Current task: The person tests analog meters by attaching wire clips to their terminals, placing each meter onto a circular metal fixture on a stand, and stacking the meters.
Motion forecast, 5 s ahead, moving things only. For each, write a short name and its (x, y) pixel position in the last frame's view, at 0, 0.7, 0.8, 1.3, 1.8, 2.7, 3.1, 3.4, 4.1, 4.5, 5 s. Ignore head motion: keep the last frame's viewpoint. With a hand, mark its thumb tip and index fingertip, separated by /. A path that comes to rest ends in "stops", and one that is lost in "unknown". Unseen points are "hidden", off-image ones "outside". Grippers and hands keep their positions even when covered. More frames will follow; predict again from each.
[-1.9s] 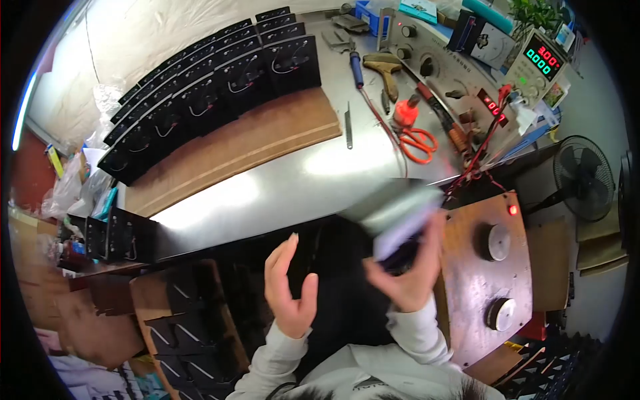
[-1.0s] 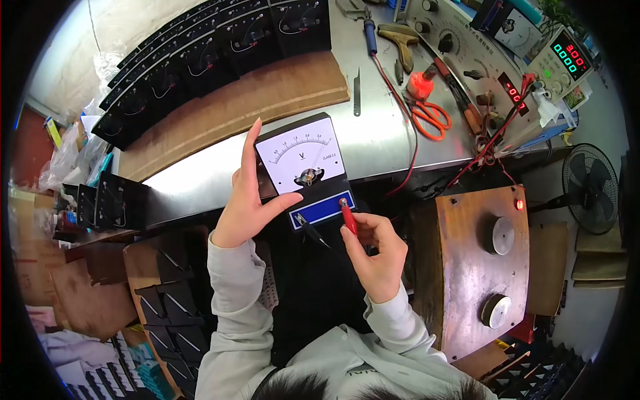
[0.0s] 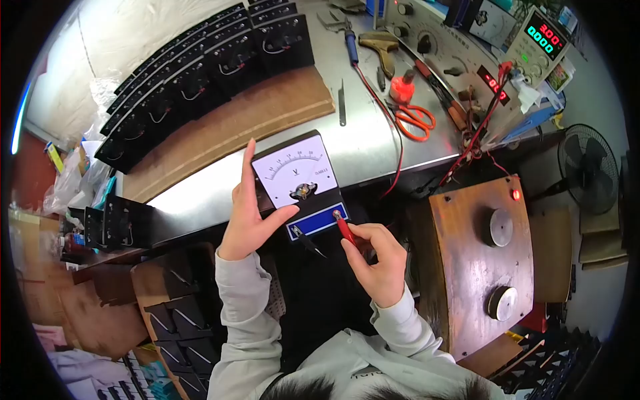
analog voltmeter with black case: (300, 185) (303, 185) (302, 184) (306, 183) (313, 181) (137, 286) (160, 288) (159, 288) (152, 288) stops
analog voltmeter with black case: (196, 86) (196, 86) (196, 86) (196, 86) (196, 86) (196, 86) (196, 86) (196, 86) (263, 160) (304, 177) (319, 179)
red alligator clip with wire: (345, 230) (352, 228) (353, 226) (341, 259) (349, 288) (381, 269) (393, 265) (394, 254) (387, 269) (350, 255) (311, 247)
black alligator clip with wire: (307, 243) (314, 244) (314, 243) (315, 244) (329, 282) (366, 264) (378, 260) (382, 248) (371, 264) (333, 243) (295, 235)
left hand: (295, 210)/(254, 138) (296, 210)/(253, 143) (295, 206)/(250, 142) (297, 205)/(250, 142) (302, 209)/(262, 165) (139, 303)/(104, 296) (155, 286)/(148, 287) (160, 273)/(154, 250) (287, 208)/(284, 191) (279, 202)/(237, 140) (285, 202)/(246, 140)
right hand: (345, 242)/(351, 226) (343, 231)/(354, 224) (351, 229)/(362, 225) (319, 253)/(327, 246) (331, 289)/(334, 278) (364, 270)/(368, 263) (380, 260)/(385, 255) (381, 254)/(388, 247) (372, 272)/(381, 263) (332, 250)/(340, 243) (304, 246)/(307, 240)

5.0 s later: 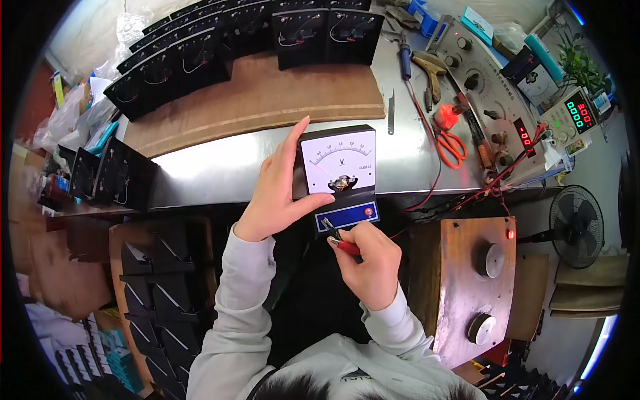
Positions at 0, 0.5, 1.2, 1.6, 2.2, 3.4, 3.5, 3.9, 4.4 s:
analog voltmeter with black case: (340, 178) (337, 173) (331, 175) (366, 219) (499, 326) (499, 325) (501, 325) (503, 304) (341, 179)
red alligator clip with wire: (347, 247) (374, 240) (379, 223) hidden hidden hidden hidden hidden (379, 229)
black alligator clip with wire: (333, 232) (337, 234) (336, 236) hidden hidden hidden hidden hidden (349, 238)
left hand: (325, 195)/(304, 119) (329, 197)/(303, 118) (325, 202)/(304, 118) (383, 266)/(383, 205) outside outside/(406, 392) (401, 374)/(417, 367) (354, 267)/(362, 250) (334, 204)/(318, 119)
right hand: (338, 245)/(347, 239) (355, 242)/(372, 236) (369, 230)/(384, 213) (361, 266)/(433, 220) (485, 320)/(505, 340) (485, 320)/(506, 337) (482, 320)/(504, 336) (480, 303)/(509, 316) (357, 223)/(403, 183)

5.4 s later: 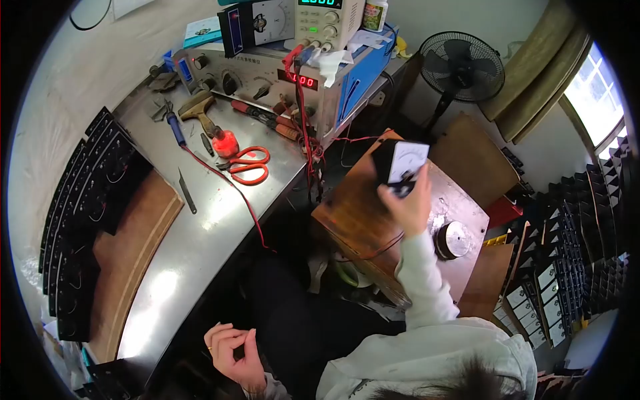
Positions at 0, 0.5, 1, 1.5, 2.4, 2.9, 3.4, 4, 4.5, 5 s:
analog voltmeter with black case: (401, 166) (407, 153) (201, 295) (189, 281) (211, 297) (436, 197) (433, 200) (207, 285) (197, 278) (195, 278)
red alligator clip with wire: hidden hidden hidden (247, 288) hidden hidden hidden (258, 297) (257, 289) (253, 290)
black alligator clip with wire: hidden hidden hidden (225, 316) hidden hidden hidden (244, 325) (234, 318) (232, 318)
left hand: (244, 330)/(246, 339) (255, 325)/(250, 326) (226, 316)/(165, 311) (204, 299)/(142, 266) (242, 317)/(197, 305) (419, 216)/(440, 172) (416, 205)/(433, 169) (222, 311)/(156, 283) (208, 301)/(156, 272) (207, 299)/(150, 263)
right hand: (381, 190)/(427, 164) (390, 171)/(427, 156) (237, 316)/(210, 259) (251, 298)/(247, 276) (267, 329)/(262, 305) (400, 261)/(401, 257) (417, 253)/(427, 232) (235, 271)/(221, 252) (254, 273)/(245, 264) (258, 300)/(256, 283)

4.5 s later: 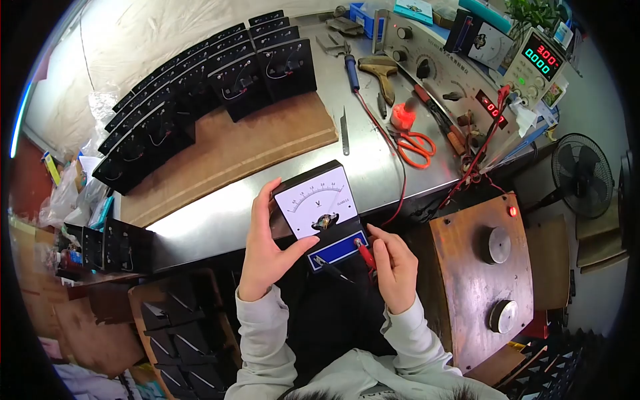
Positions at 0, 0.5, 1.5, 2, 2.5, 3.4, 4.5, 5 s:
analog voltmeter with black case: (320, 213) (323, 212) (324, 211) (322, 214) (228, 249) (313, 205) stops
red alligator clip with wire: (366, 256) (366, 255) (354, 284) (358, 313) (351, 300) (338, 271) (361, 237) (360, 242)
black alligator clip with wire: (331, 270) (331, 269) (333, 267) (341, 306) (337, 295) (322, 258) stops
left hand: (314, 240)/(278, 182) (320, 238)/(282, 170) (316, 234)/(280, 172) (312, 234)/(274, 190) (232, 270)/(175, 229) (304, 227)/(267, 164) (310, 228)/(264, 165) (312, 228)/(266, 163)
right hand: (375, 241)/(369, 229) (362, 266)/(373, 251) (334, 281)/(346, 273) (343, 313)/(350, 306) (340, 302)/(344, 293) (326, 266)/(339, 264) (355, 241)/(366, 236) (355, 246)/(366, 241)

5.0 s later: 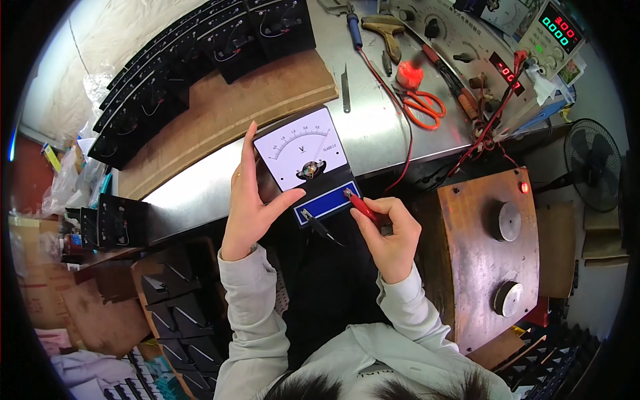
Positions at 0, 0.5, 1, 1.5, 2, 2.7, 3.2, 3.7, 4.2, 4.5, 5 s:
analog voltmeter with black case: (306, 163) (309, 166) (163, 275) (129, 291) hidden hidden hidden hidden hidden hidden hidden
analog voltmeter with black case: (234, 48) (234, 48) (234, 48) (234, 48) (234, 48) (235, 57) (259, 101) (297, 169) stops
analog voltmeter with black case: (284, 27) (284, 27) (284, 27) (284, 27) (284, 27) (289, 33) (317, 71) stops
red alligator clip with wire: (361, 207) (365, 206) (329, 279) (360, 262) (382, 264) (385, 280) (379, 256) (332, 244) (316, 237) (346, 224) (347, 208)
black alligator clip with wire: (318, 227) (320, 228) (311, 275) (345, 256) (370, 259) (372, 275) (364, 250) (313, 231) (300, 226) (305, 229) (306, 231)
left hand: (307, 190)/(256, 121) (304, 192)/(259, 130) (183, 294)/(141, 286) (126, 294)/(121, 284) (159, 263)/(152, 255) (266, 39)/(262, 26) (244, 107)/(209, 58) (287, 193)/(227, 125) (285, 191)/(229, 123) (284, 192)/(232, 124) (285, 194)/(236, 124)
right hand: (355, 211)/(367, 206) (358, 210)/(369, 202) (313, 280)/(314, 274) (344, 262)/(346, 255) (370, 264)/(375, 257) (370, 281)/(376, 274) (363, 259)/(370, 249) (311, 239)/(327, 238) (305, 238)/(314, 231) (336, 231)/(352, 219) (343, 215)/(355, 208)

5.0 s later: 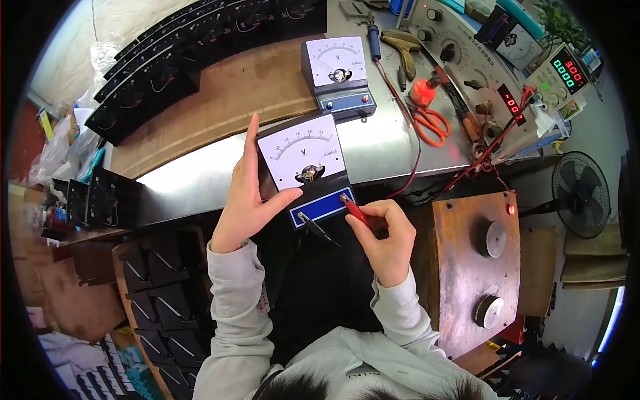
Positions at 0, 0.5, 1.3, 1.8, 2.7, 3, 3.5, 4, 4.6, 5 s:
analog voltmeter with black case: (305, 168) (318, 187) (508, 306) (508, 306) (511, 305) (457, 243) (312, 176) (310, 175) (312, 174) (309, 187)
red alligator clip with wire: (355, 211) hidden hidden hidden hidden hidden (356, 223) (357, 226) (360, 224) (377, 235)
black alligator clip with wire: (315, 229) hidden hidden hidden hidden hidden (318, 237) (316, 235) (321, 236) (351, 230)
left hand: (297, 191)/(258, 113) (316, 214)/(277, 145) (397, 307)/(417, 283) (391, 314)/(408, 290) (373, 303)/(389, 275) (361, 270)/(357, 229) (306, 201)/(272, 119) (307, 200)/(273, 115) (310, 200)/(268, 118) (306, 210)/(246, 157)
right hand: (350, 217)/(363, 211) (318, 239)/(376, 173) (492, 302)/(514, 322) (491, 301)/(514, 321) (494, 300)/(517, 315) (425, 264)/(482, 250) (346, 227)/(371, 186) (347, 234)/(374, 202) (349, 228)/(363, 218) (370, 241)/(375, 234)

